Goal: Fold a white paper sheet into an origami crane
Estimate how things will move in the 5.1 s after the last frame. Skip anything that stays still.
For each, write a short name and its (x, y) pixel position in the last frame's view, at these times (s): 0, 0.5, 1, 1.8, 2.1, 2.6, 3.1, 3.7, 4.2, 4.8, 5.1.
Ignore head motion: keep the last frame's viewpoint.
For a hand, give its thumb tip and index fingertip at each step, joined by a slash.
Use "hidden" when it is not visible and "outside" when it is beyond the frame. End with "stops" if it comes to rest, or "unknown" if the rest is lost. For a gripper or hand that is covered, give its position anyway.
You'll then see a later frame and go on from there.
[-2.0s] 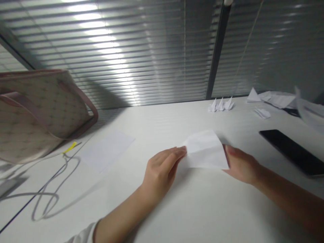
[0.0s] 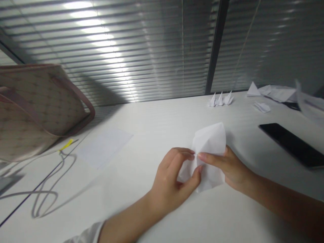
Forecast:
white origami paper sheet: (207, 157) (205, 154) (204, 158) (202, 164) (201, 166) (203, 168) (205, 175) (206, 177) (204, 170) (208, 158) (207, 158)
left hand: (198, 169)/(198, 163) (193, 167)/(199, 165) (194, 167)/(201, 166) (191, 161)/(191, 160) (189, 158)/(185, 151) (194, 161)/(191, 154) (202, 164)/(205, 163) (203, 165)/(206, 165) (203, 165)/(199, 174) (202, 165)/(196, 169) (203, 165)/(193, 170)
right hand: (199, 156)/(197, 149) (199, 156)/(197, 151) (207, 156)/(204, 152) (208, 151)/(206, 152) (206, 150)/(205, 152) (205, 153)/(206, 156) (202, 158)/(203, 160) (203, 156)/(204, 160) (204, 152)/(205, 157) (207, 141)/(209, 146) (207, 141)/(209, 146)

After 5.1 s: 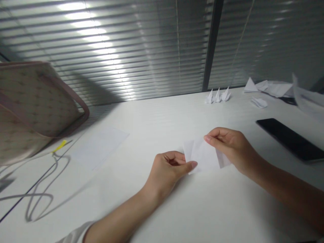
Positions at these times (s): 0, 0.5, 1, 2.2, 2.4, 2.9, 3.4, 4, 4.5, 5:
white origami paper sheet: (205, 155) (206, 151) (200, 159) (191, 146) (192, 146) (196, 146) (200, 146) (198, 165) (194, 164) (195, 165)
left hand: (200, 163)/(191, 169) (201, 167)/(191, 167) (196, 165)/(194, 159) (185, 161)/(192, 148) (186, 161)/(193, 149) (188, 164)/(194, 148) (190, 165)/(200, 151) (191, 155)/(194, 153) (189, 151)/(190, 155) (188, 150)/(189, 157)
right hand: (204, 139)/(206, 144) (206, 134)/(209, 140) (203, 147)/(203, 150) (201, 159)/(191, 154) (200, 160)/(190, 155) (200, 164)/(193, 162) (196, 159)/(194, 161) (197, 152)/(195, 141) (198, 147)/(196, 148) (197, 147)/(197, 151)

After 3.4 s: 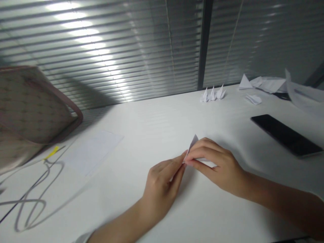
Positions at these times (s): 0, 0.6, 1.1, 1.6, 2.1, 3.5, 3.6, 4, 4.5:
white origami paper sheet: (193, 147) (192, 167) (189, 165) (190, 166) (185, 167) (187, 165) stops
left hand: (184, 167)/(193, 153) (185, 157)/(188, 154) (183, 152)/(185, 156) (182, 151)/(184, 158) (180, 160)/(190, 156) (175, 171)/(193, 160) (176, 172)/(194, 160) (177, 174)/(194, 163) (177, 180)/(197, 170)
right hand: (189, 161)/(187, 163) (190, 153)/(188, 142) (192, 148)/(190, 149) (191, 148)/(192, 152) (191, 153)/(192, 157) (203, 172)/(201, 171) (203, 173)/(200, 172) (209, 179)/(195, 177) (213, 182)/(196, 179)

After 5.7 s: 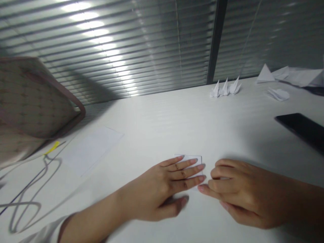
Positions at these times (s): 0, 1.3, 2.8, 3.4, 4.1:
white origami paper sheet: (190, 170) (198, 174) (188, 177) (196, 171) (196, 181)
left hand: (184, 202)/(209, 180) (183, 182)/(199, 167) (194, 227)/(209, 181) (191, 227)/(204, 183) (155, 147)/(171, 156)
right hand: (223, 203)/(207, 202) (209, 176)/(195, 168) (205, 188)/(187, 169) (209, 168)/(194, 147) (218, 158)/(205, 133)

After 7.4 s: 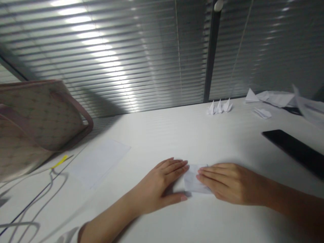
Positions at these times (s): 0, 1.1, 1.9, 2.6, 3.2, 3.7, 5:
white origami paper sheet: (196, 180) (212, 189) (195, 169) (201, 176) (207, 181) (208, 181) (203, 171)
left hand: (188, 201)/(194, 168) (209, 213)/(202, 165) (203, 182)/(191, 155) (191, 167)/(195, 154) (196, 174)/(200, 161) (199, 179)/(203, 165) (202, 178)/(192, 153)
right hand: (211, 187)/(198, 180) (207, 179)/(202, 172) (205, 179)/(200, 177) (205, 167)/(206, 174) (204, 173)/(198, 168) (206, 178)/(196, 173) (204, 184)/(200, 175)

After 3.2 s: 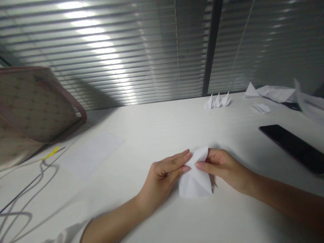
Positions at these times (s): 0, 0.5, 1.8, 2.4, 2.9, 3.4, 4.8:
white origami paper sheet: (195, 175) (197, 176) (189, 165) (183, 158) (180, 155) (185, 156) (187, 164)
left hand: (188, 168)/(193, 155) (191, 173)/(195, 159) (193, 172)/(185, 146) (190, 170)/(180, 142) (180, 157)/(173, 141) (177, 164)/(189, 149) (183, 164)/(187, 166)
right hand: (196, 166)/(190, 162) (198, 172)/(188, 167) (195, 178)/(192, 169) (192, 178)/(198, 166) (197, 161)/(196, 165) (202, 154)/(201, 159) (199, 161)/(193, 162)

